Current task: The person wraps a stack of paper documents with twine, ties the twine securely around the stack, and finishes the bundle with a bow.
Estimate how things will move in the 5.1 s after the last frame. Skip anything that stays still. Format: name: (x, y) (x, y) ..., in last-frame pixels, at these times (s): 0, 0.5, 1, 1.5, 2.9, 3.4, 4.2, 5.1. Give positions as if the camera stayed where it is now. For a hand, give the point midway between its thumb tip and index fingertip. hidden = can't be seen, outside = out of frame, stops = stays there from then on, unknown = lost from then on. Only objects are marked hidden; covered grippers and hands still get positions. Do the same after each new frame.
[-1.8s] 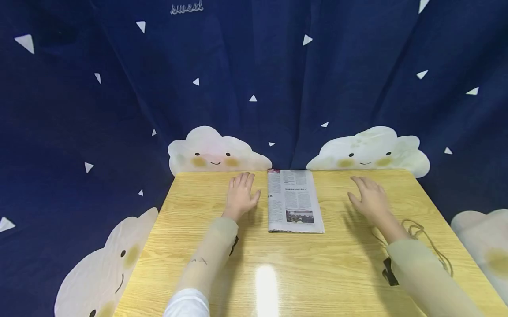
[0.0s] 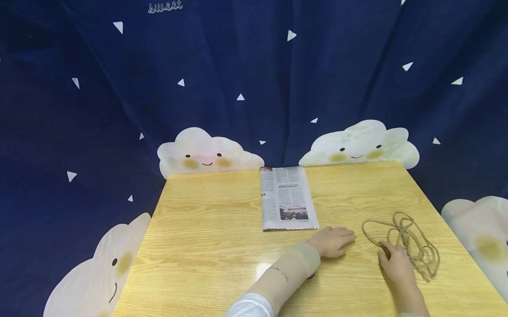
brown twine: (406, 240) (394, 244) (377, 240) (366, 231) (331, 208) (314, 197) (293, 207) (287, 241)
left hand: (353, 243) (354, 251) (344, 248) (323, 227) (250, 175) (225, 177) (189, 192) (211, 219)
right hand: (381, 247) (370, 257) (371, 254) (379, 240) (406, 212) (408, 206) (393, 206) (366, 226)

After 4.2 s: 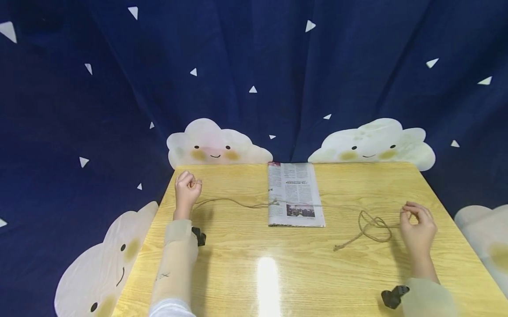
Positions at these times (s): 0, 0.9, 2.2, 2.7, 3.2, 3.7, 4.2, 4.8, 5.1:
brown twine: (302, 204) (293, 238) (304, 228) (303, 228) (301, 228) (300, 237) (300, 231) stops
left hand: (197, 185) (218, 212) (258, 228) (252, 208) (253, 221) (247, 232) (245, 230) (247, 226) (248, 224)
right hand: (406, 209) (376, 228) unknown

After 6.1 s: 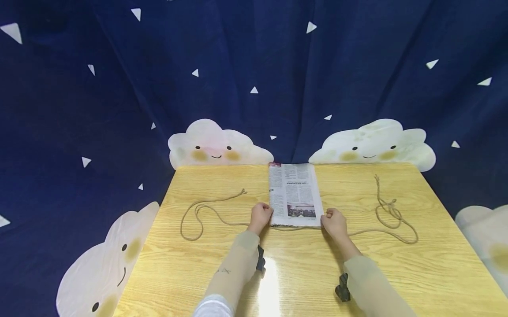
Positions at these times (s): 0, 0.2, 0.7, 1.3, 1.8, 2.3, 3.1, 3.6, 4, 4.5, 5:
folded newspaper stack: (295, 195) (295, 195) (295, 192) (296, 191) (298, 203) (298, 216) (299, 227) (299, 228) (298, 227) (292, 216) (291, 210)
brown twine: (300, 229) (300, 229) (300, 229) (300, 229) (300, 229) (300, 229) (300, 229) (300, 229) (349, 229) (340, 218) (337, 212)
left hand: (272, 208) (273, 208) (277, 203) (278, 203) (277, 219) (275, 237) (273, 249) (272, 226) (272, 226) (268, 216) (268, 210)
right hand: (328, 214) (327, 214) (322, 213) (324, 212) (328, 224) (331, 241) (331, 256) (332, 235) (326, 231) (319, 219) (318, 213)

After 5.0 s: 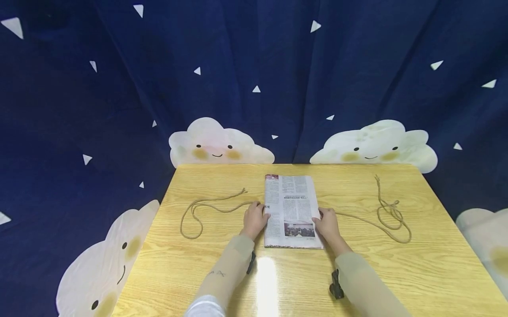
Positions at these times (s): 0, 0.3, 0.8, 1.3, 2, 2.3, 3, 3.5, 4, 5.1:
brown twine: (339, 213) (338, 212) (332, 211) (332, 211) (251, 207) (251, 207) (260, 201) (267, 202) (273, 205) (285, 206)
left hand: (269, 210) (269, 207) (268, 207) (241, 207) (231, 209) (232, 209) (248, 180) (294, 188) (301, 211) (273, 206)
right hand: (319, 213) (319, 211) (318, 213) (315, 222) stops

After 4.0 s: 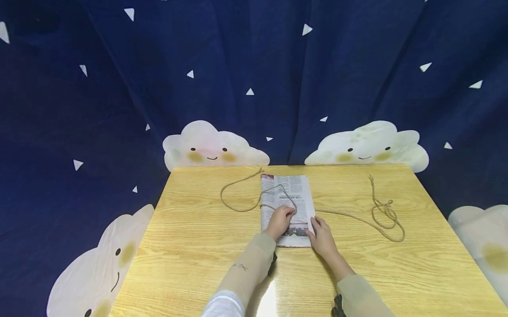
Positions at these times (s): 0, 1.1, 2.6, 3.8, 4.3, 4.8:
brown twine: (268, 206) (281, 207) (289, 208) (312, 200) stops
left hand: (297, 212) (268, 208) (270, 212) (269, 213) unknown
right hand: (311, 224) (311, 223) (300, 208) (373, 194) (360, 200) (344, 200)

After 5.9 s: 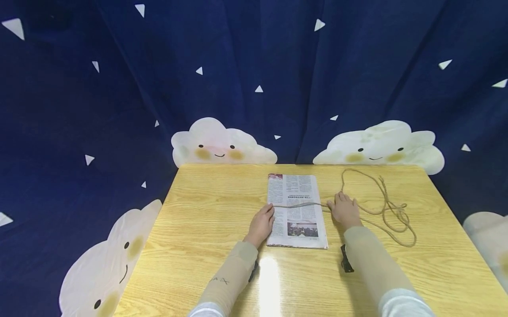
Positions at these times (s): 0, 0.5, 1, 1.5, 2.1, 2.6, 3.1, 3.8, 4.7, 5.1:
brown twine: (325, 205) (334, 205) (354, 214) (353, 213) (336, 204) (351, 202) (347, 207) stops
right hand: (334, 197) (373, 198) (397, 213) (389, 191) (336, 188) (323, 193) (308, 203) unknown

